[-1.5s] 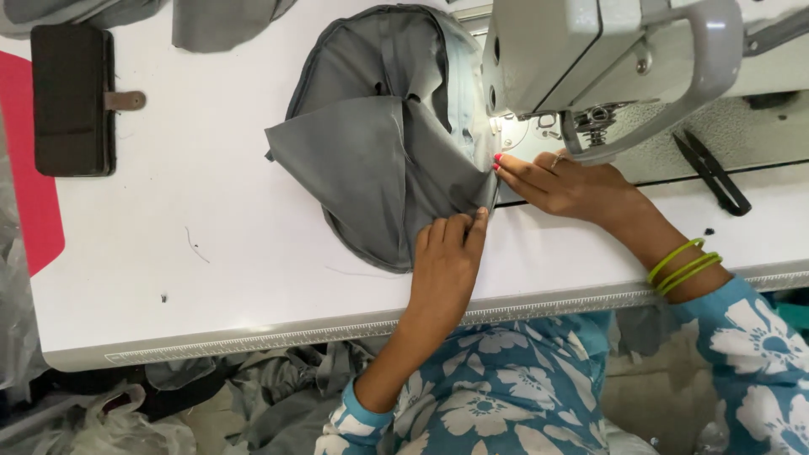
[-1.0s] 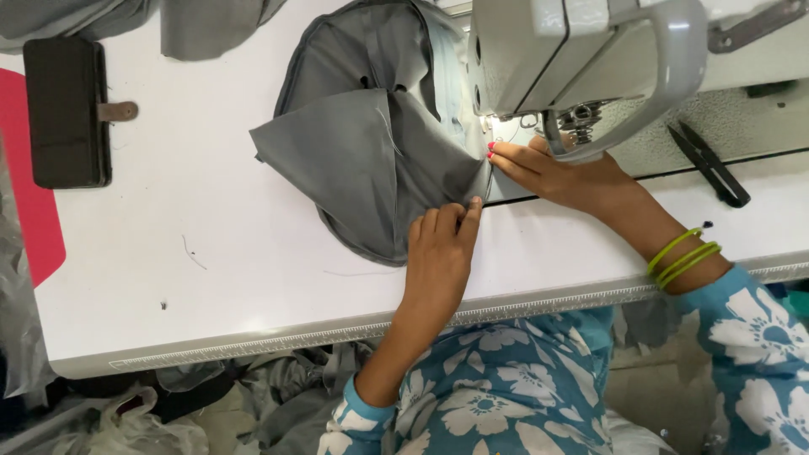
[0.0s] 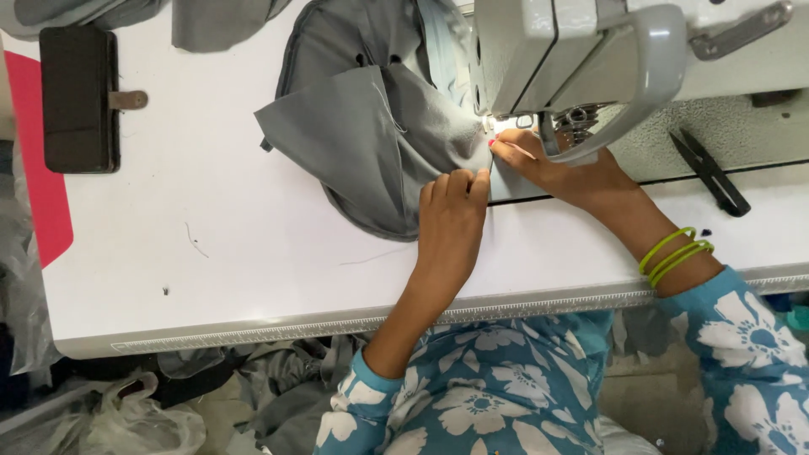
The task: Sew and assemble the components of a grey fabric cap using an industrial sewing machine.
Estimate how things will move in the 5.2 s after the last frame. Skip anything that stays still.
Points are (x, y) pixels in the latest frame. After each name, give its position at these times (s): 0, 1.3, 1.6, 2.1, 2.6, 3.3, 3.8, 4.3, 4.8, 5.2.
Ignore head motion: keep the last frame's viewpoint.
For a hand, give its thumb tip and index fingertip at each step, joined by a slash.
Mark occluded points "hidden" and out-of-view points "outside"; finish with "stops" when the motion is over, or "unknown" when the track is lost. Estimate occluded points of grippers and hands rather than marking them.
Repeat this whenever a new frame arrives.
grey fabric cap with stitched crown: (379, 114) (377, 97) (370, 93) (376, 96) (371, 97) (371, 98) (365, 99) (363, 108) (363, 118) (364, 126)
left hand: (475, 202)/(485, 167) (470, 176)/(454, 129) (449, 171)/(440, 126) (450, 181)/(444, 131) (457, 169)/(442, 120) (456, 170)/(441, 120) (458, 170)/(439, 120) (473, 165)/(449, 117) (481, 167)/(459, 120) (490, 168)/(475, 121)
right hand: (551, 139)/(504, 128) (529, 170)/(496, 153) (514, 183)/(475, 169) (514, 181)/(481, 170) (504, 154)/(485, 142) (519, 160)/(488, 147) (519, 154)/(492, 144) (519, 152)/(499, 137) (516, 171)/(491, 159) (521, 153)/(496, 139)

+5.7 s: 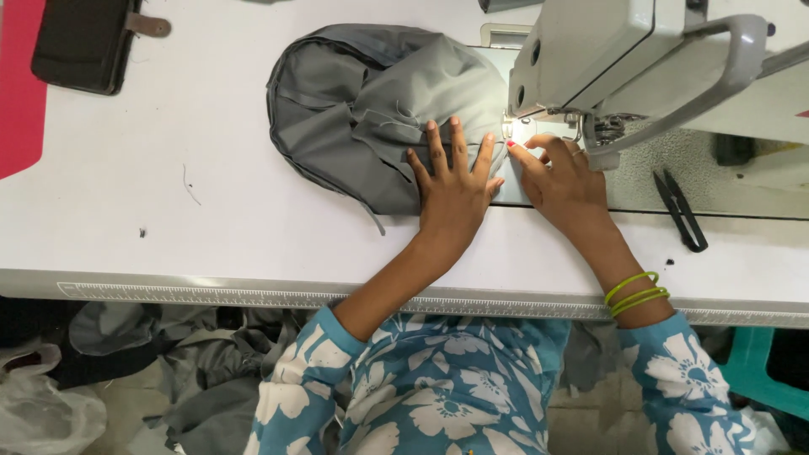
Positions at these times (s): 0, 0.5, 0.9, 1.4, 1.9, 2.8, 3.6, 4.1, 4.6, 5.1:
grey fabric cap with stitched crown: (386, 119) (388, 86) (382, 82) (359, 96) (301, 141) (296, 157) (291, 154) (307, 153) (355, 127) (356, 129)
black thread snips: (680, 211) (680, 211) (680, 211) (680, 211) (680, 211) (499, 264) (439, 209) (441, 203) (458, 206) (465, 201)
left hand: (499, 181)/(489, 135) (493, 148)/(490, 103) (488, 137)/(479, 91) (480, 144)/(477, 116) (427, 198)/(420, 173) (419, 190)/(418, 174) (416, 181)/(414, 170) (422, 186)/(419, 146) (442, 202)/(450, 196) (449, 201)/(453, 195)
right hand: (528, 168)/(512, 149) (530, 218)/(520, 195) (529, 266)/(528, 244) (517, 285)/(520, 262) (533, 288)/(538, 271) (506, 248)/(499, 281) (444, 196)/(444, 234) (452, 192)/(453, 234) (470, 201)/(468, 236) (479, 190)/(470, 231)

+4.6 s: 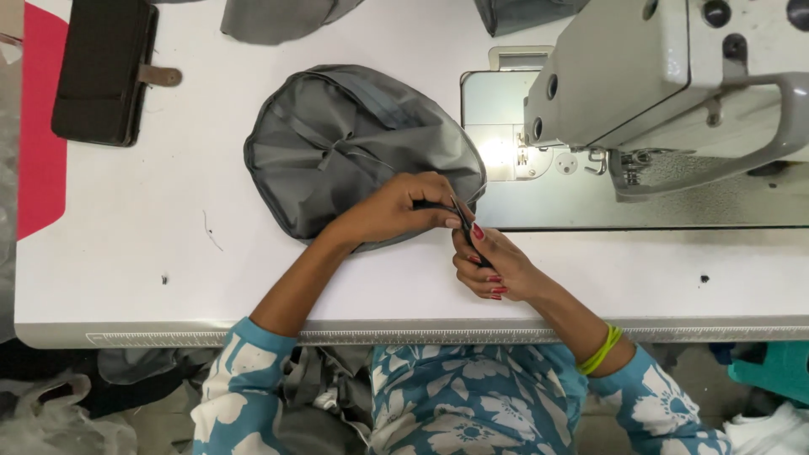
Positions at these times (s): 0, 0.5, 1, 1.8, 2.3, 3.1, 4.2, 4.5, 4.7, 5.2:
grey fabric cap with stitched crown: (362, 154) (363, 157) (357, 158) (337, 157) (341, 157) (296, 154) (262, 162) (285, 169) (297, 174) (316, 178)
black thread snips: (469, 233) (477, 226) (472, 229) (476, 236) (482, 231) (575, 266) (461, 325) (453, 324) (417, 297) (406, 267)
left hand: (453, 227)/(460, 220) (460, 226)/(464, 219) (456, 213)/(451, 214) (457, 208)/(455, 198) (459, 213)/(461, 203) (415, 195)/(434, 171) (380, 241)/(376, 216) (364, 223)/(361, 217) (372, 231)/(376, 222) (376, 242)/(376, 240)
right hand: (482, 224)/(480, 258) (490, 212)/(483, 253) (482, 219)/(481, 256) (487, 223)/(491, 268) (495, 218)/(497, 263) (552, 275)/(560, 279) (463, 311)/(449, 342) (460, 306)/(448, 344) (424, 276)/(417, 318) (418, 250)/(408, 287)

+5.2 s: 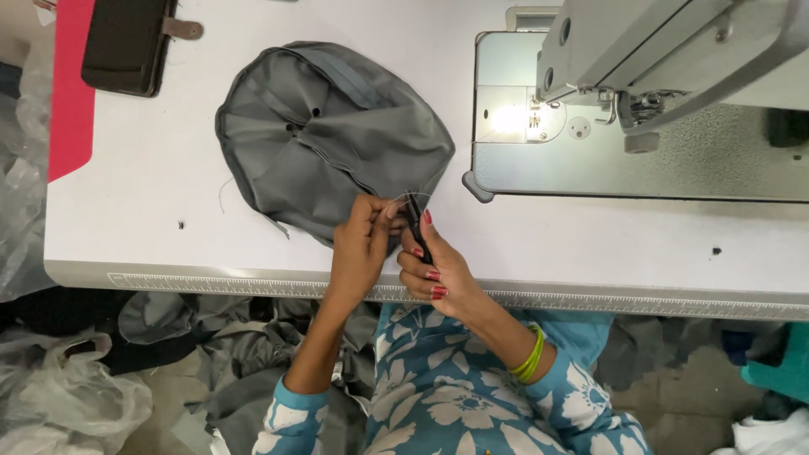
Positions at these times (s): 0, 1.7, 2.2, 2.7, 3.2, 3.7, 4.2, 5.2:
black thread snips: (420, 231) (652, 176) (666, 172) stops
oval grey fabric panel: outside outside outside outside outside (362, 221) (354, 179) (343, 183)
right hand: (433, 218)/(421, 255) (638, 199)/(671, 178) (603, 220)/(650, 180) (598, 222)/(644, 184) (597, 224)/(642, 187) (598, 221)/(643, 185) (598, 222)/(643, 186) (596, 228)/(643, 189)

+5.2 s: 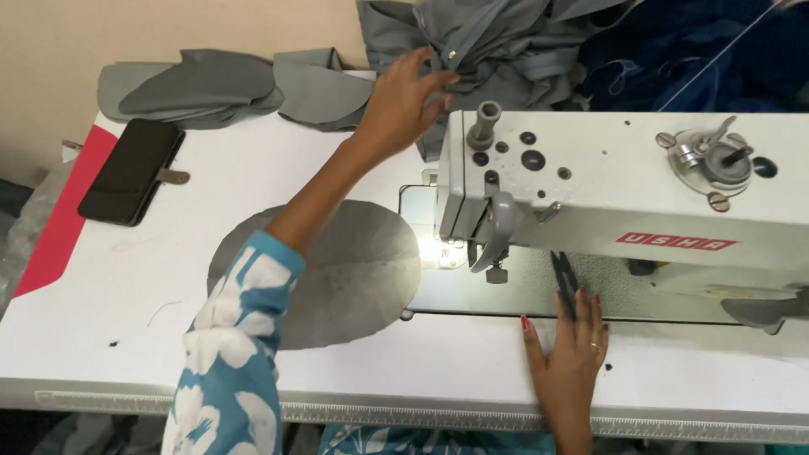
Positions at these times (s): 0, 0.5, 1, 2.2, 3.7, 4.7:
oval grey fabric panel: (316, 274) (316, 274) (316, 274) (334, 266) (312, 258) (317, 255)
grey fabric cap side band: (461, 44) (394, 92) (290, 165) outside (320, 304) (323, 298)
right hand: (526, 326)/(561, 295) (527, 329)/(561, 298) (528, 351)/(544, 325) outside (392, 320)/(400, 295) (395, 324)/(403, 308)

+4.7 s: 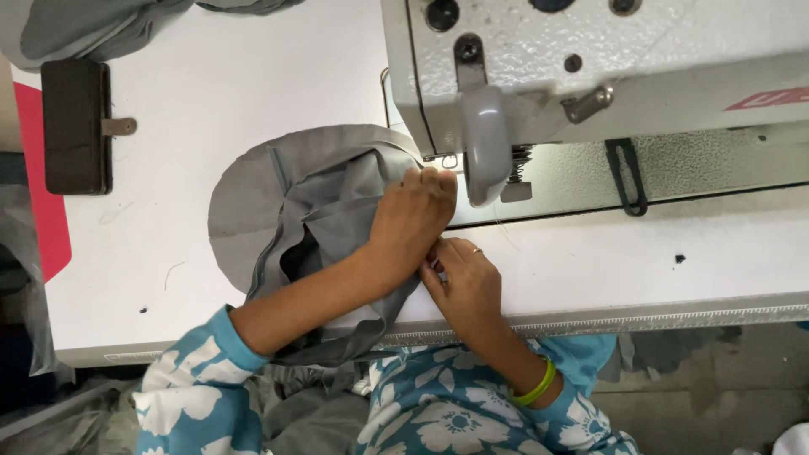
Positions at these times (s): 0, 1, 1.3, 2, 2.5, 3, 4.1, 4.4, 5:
oval grey fabric panel: (316, 209) (326, 167) (323, 167) (325, 167) (321, 176) (325, 183) (318, 199) (328, 210) (354, 216)
grey fabric cap side band: (339, 253) (352, 227) (353, 226) (362, 222) (367, 226) (361, 232) (290, 143) (298, 152) (315, 137)
left hand: (434, 197)/(434, 183) (447, 170)/(423, 99) (448, 168)/(426, 105) (452, 155)/(432, 91) (453, 154)/(427, 91) (440, 193)/(417, 128) (357, 219)/(334, 176) (341, 147)/(314, 96) (344, 134)/(337, 117)
right hand: (424, 262)/(429, 243) (436, 285)/(433, 263) (438, 283)/(433, 264) (451, 264)/(445, 250) (450, 267)/(445, 253) (454, 251)/(476, 199) (507, 236)/(535, 189) (424, 256)/(406, 228) (433, 259)/(432, 241)

